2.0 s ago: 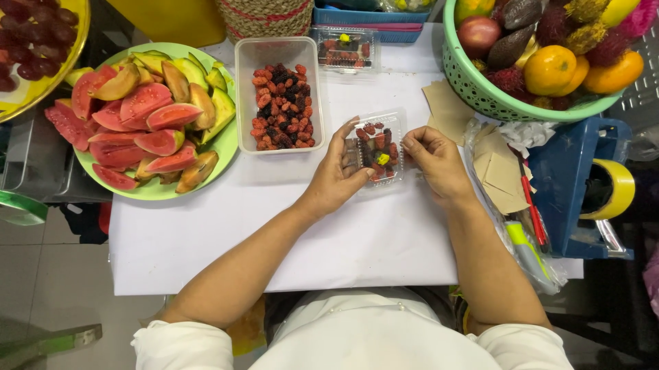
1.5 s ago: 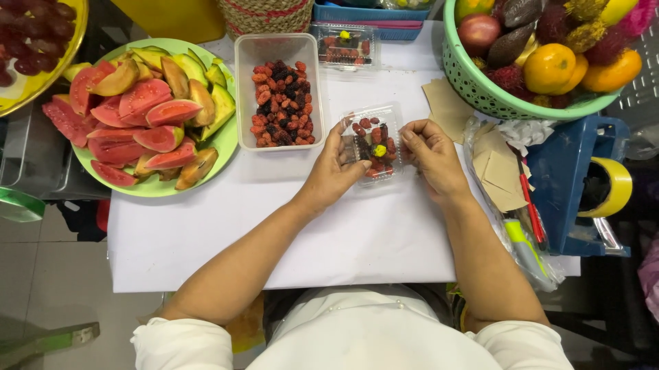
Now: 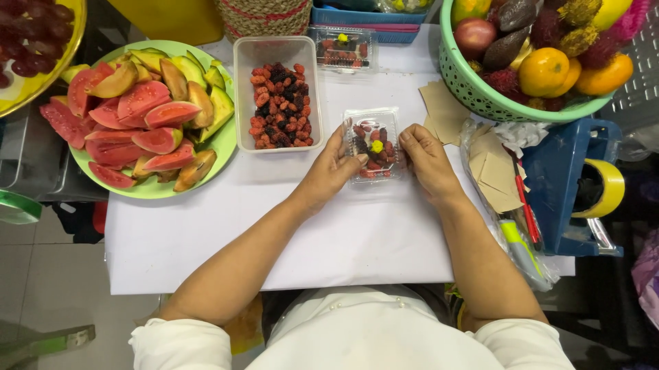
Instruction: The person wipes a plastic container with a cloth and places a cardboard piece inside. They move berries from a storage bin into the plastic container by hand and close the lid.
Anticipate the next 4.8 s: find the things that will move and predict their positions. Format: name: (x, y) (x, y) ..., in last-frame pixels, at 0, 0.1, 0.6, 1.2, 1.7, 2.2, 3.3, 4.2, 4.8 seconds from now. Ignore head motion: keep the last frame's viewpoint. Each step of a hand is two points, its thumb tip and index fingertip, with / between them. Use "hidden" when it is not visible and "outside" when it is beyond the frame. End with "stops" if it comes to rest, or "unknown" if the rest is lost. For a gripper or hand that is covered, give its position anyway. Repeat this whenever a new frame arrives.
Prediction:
right hand: (404, 132)/(401, 147) (405, 133)/(401, 147) (401, 135)/(399, 149) (401, 134)/(398, 147) (401, 134)/(397, 147) (403, 134)/(398, 149) (417, 126)/(417, 129) (612, 239)/(606, 245) (606, 235)/(608, 237)

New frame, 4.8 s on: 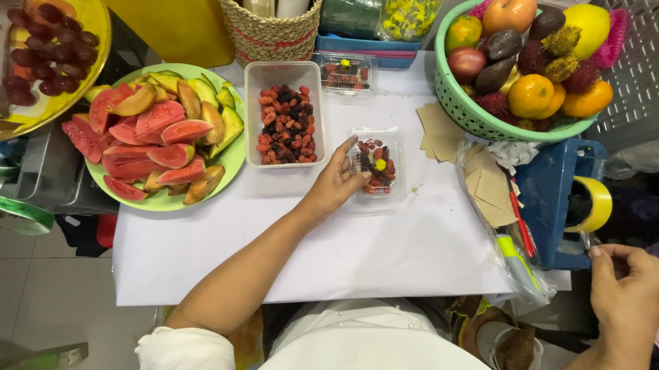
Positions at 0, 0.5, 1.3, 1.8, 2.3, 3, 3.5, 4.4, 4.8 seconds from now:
right hand: (599, 249)/(602, 250) (610, 252)/(611, 251) (599, 262)/(620, 254) (600, 263)/(620, 262) (592, 266)/(594, 277) (591, 269)/(592, 272) (596, 270)/(598, 271) stops

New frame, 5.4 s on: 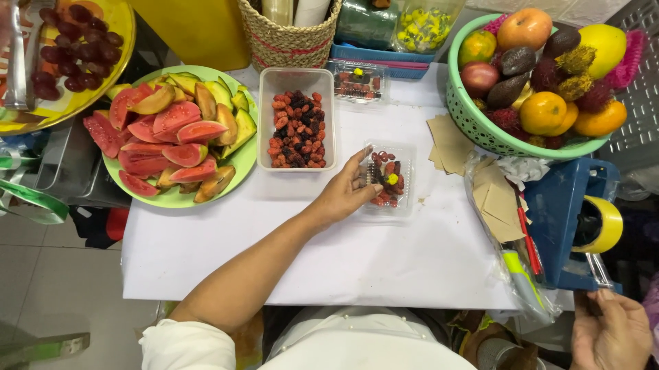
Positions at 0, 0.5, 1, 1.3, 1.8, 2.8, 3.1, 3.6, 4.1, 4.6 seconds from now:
strip of clear adhesive tape: (598, 271) (600, 271) (600, 272) (599, 272) (600, 272) (598, 275) (566, 253) (497, 205) (433, 148) (425, 159)
right hand: (598, 292)/(607, 297) (600, 288)/(611, 300) (601, 287)/(614, 299) (602, 287)/(614, 301) (600, 287)/(614, 298) (589, 292)/(599, 303) (649, 318)/(645, 312) (508, 202)/(511, 200) (438, 142)/(438, 135) (436, 154)/(422, 151)

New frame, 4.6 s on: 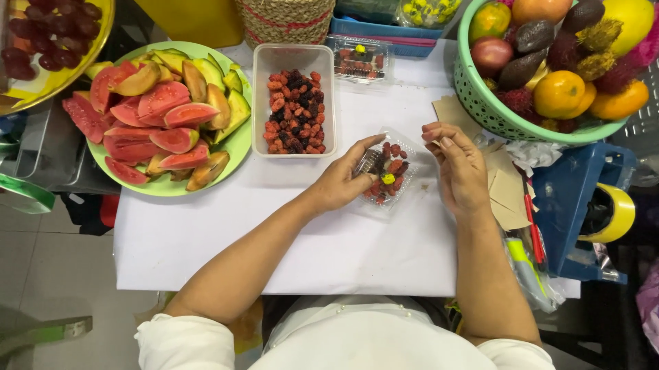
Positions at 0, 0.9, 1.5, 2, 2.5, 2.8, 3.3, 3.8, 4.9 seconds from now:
strip of clear adhesive tape: (432, 143) (414, 147) (413, 149) (414, 148) (413, 149) (412, 150) (412, 152) (409, 153) (411, 157)
left hand: (372, 177)/(382, 136) (375, 185)/(387, 143) (375, 186)/(389, 144) (375, 186)/(388, 142) (375, 184)/(387, 141) (376, 189)/(390, 146) (375, 193)/(392, 149) (374, 190)/(393, 146) (373, 192)/(390, 151)
right hand: (444, 137)/(429, 134) (416, 150)/(417, 143) (412, 152)/(417, 143) (418, 148)/(418, 141) (417, 149)/(418, 142) (415, 151)/(418, 143) (414, 152)/(417, 147) (408, 154)/(410, 143) (415, 151)/(413, 153)

